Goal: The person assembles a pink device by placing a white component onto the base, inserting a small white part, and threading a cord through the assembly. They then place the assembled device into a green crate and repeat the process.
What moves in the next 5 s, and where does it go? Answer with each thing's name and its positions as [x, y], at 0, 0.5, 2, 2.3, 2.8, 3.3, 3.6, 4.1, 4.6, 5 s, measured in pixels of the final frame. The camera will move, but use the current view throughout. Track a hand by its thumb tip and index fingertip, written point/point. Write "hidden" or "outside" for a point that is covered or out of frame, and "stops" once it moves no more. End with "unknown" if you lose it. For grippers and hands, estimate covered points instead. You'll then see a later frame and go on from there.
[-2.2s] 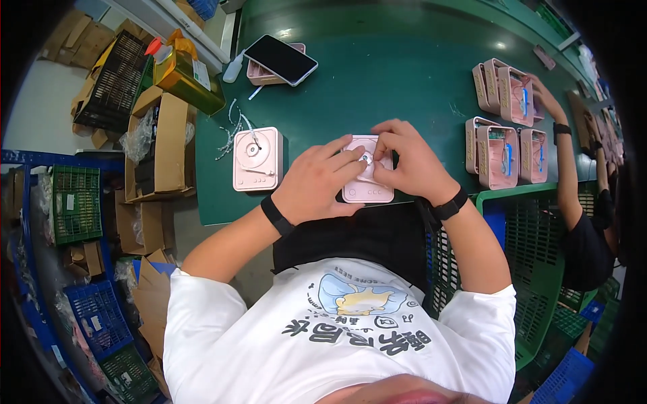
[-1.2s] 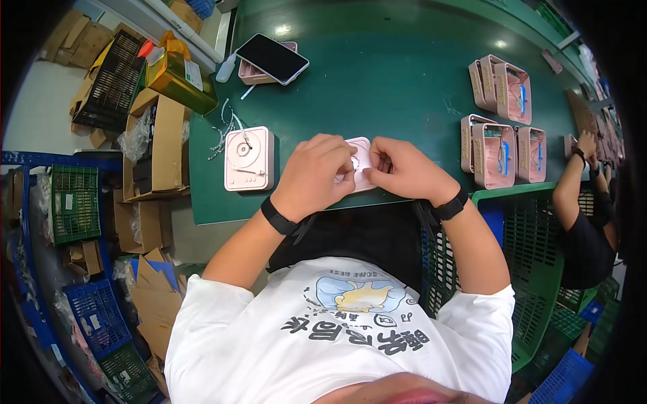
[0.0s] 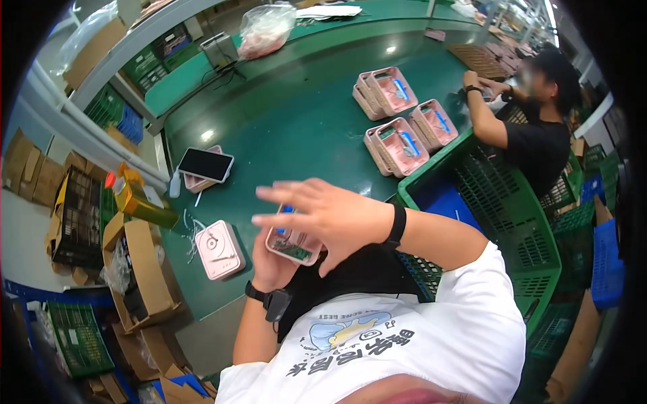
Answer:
pink record-player-shaped device: [294, 238] [372, 103] [347, 116] stops
pink record-player-shaped device: [219, 249] [219, 249] [265, 242] stops
left hand: [260, 221]/[295, 208] [277, 245]/[291, 241] [292, 256]/[234, 227] [296, 257]/[237, 227] [296, 257]/[237, 225] [299, 257]/[242, 225] stops
right hand: [317, 262]/[267, 207] [354, 130]/[371, 78] [266, 221]/[265, 210] [282, 224]/[278, 214] [276, 224]/[278, 216] [277, 224]/[278, 217] [277, 225]/[279, 217] [278, 223]/[278, 216] stops

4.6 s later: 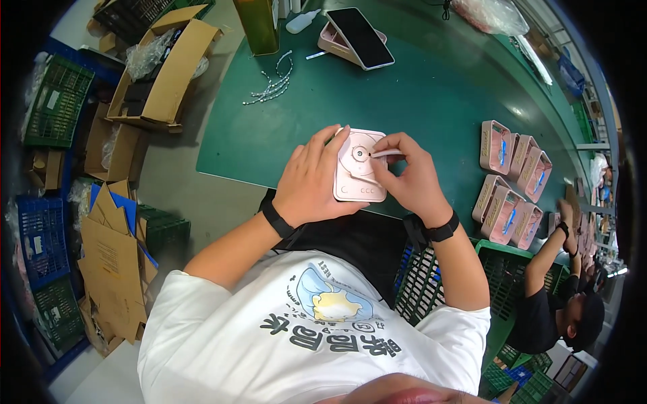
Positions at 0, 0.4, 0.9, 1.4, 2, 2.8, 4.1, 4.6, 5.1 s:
left hand: [358, 201]/[345, 129] [357, 200]/[346, 128] [357, 201]/[346, 130] [357, 187]/[354, 129] [349, 144]/[343, 137] [352, 202]/[350, 138] [343, 200]/[358, 162] [347, 174]/[353, 159] [355, 167]/[351, 165]
right hand: [376, 161]/[382, 149] [371, 159]/[379, 148] [370, 159]/[376, 149] [373, 155]/[376, 137] [371, 155]/[370, 139] [356, 166]/[361, 159] [369, 165]/[375, 157] [363, 172]/[382, 169] [366, 172]/[384, 167]

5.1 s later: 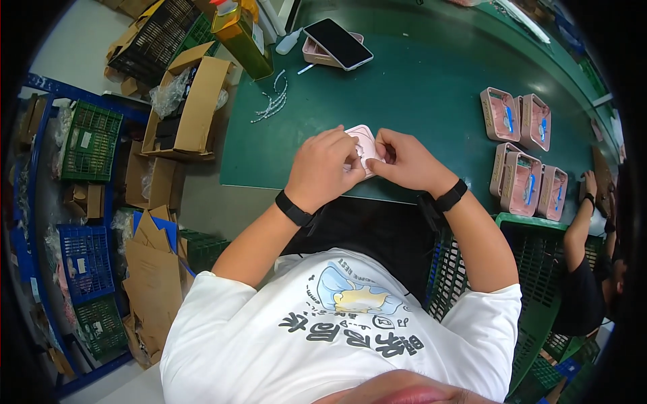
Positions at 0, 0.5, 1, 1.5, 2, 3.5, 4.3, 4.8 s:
pink record-player-shaped device: [362, 151] [349, 155] [337, 163] [502, 98] [514, 116] stops
pink record-player-shaped device: hidden hidden hidden hidden hidden [530, 335] [309, 143] [313, 151]
pink record-player-shaped device: hidden hidden hidden hidden hidden [557, 292] [390, 151] [365, 149]
left hand: [357, 160]/[351, 158] [352, 156]/[348, 124] [304, 124]/[345, 126] [349, 158]/[364, 159] [350, 184]/[355, 178] [359, 173]/[357, 172] [296, 152]/[300, 137] [307, 170]/[284, 133]
right hand: [370, 164]/[387, 157] [367, 162]/[387, 154] [358, 176]/[342, 132] [485, 95]/[517, 99] [588, 269]/[576, 285] [541, 311]/[542, 312] [391, 125]/[397, 117] [371, 162]/[392, 136]

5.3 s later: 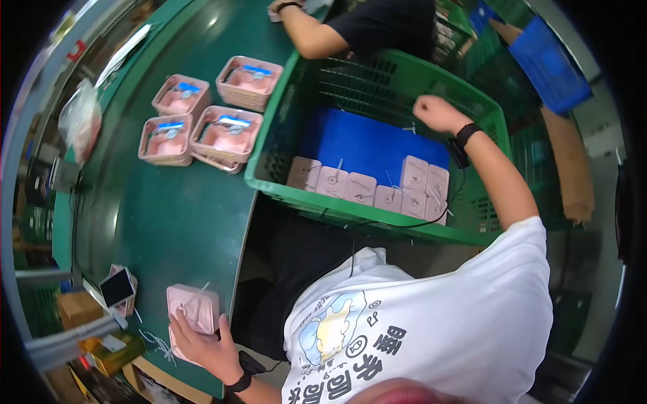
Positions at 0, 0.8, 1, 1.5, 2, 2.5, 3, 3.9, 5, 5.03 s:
pink record-player-shaped device: [193, 308] [190, 312] [191, 312] [192, 311] [182, 330] stops
pink record-player-shaped device: [437, 183] [437, 183] [440, 186] [455, 137] [216, 295] [226, 333] [237, 370] [174, 314] hidden hidden
pink record-player-shaped device: [413, 173] [413, 173] [410, 171] [412, 95] [130, 300] [164, 267] [183, 269] [191, 228] [208, 237] [208, 238]
left hand: [212, 322]/[178, 315] [207, 324]/[177, 315] [208, 323]/[178, 315] [215, 325]/[184, 316] [247, 321]/[197, 299] [218, 333]/[203, 318] [232, 371]/[214, 347] [211, 290]/[182, 281] [183, 238]/[178, 224] [183, 238]/[178, 224]
right hand: [413, 109]/[422, 114] [414, 175]/[418, 170] [413, 172]/[416, 168] [425, 105]/[429, 98] [149, 273]/[146, 256] [174, 253]/[186, 242] [221, 257]/[188, 231] [197, 209]/[206, 199] [193, 224]/[187, 217] [193, 226]/[188, 219]

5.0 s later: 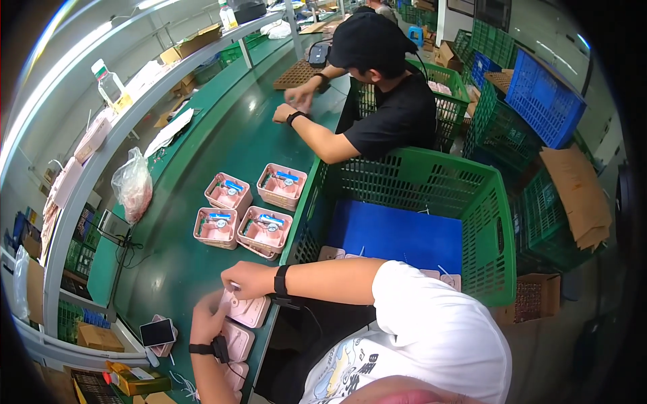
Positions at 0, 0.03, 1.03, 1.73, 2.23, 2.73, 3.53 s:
left hand: [224, 304]/[220, 293] [224, 305]/[221, 293] [232, 303]/[230, 295] [231, 299]/[226, 289] [227, 302]/[220, 299] [232, 313]/[229, 314] [265, 324]/[234, 306]
right hand: [234, 295]/[230, 289] [234, 296]/[230, 290] [245, 298]/[239, 292] [240, 292]/[232, 282] [244, 294]/[234, 288] [248, 292]/[235, 293] [251, 300]/[248, 295]

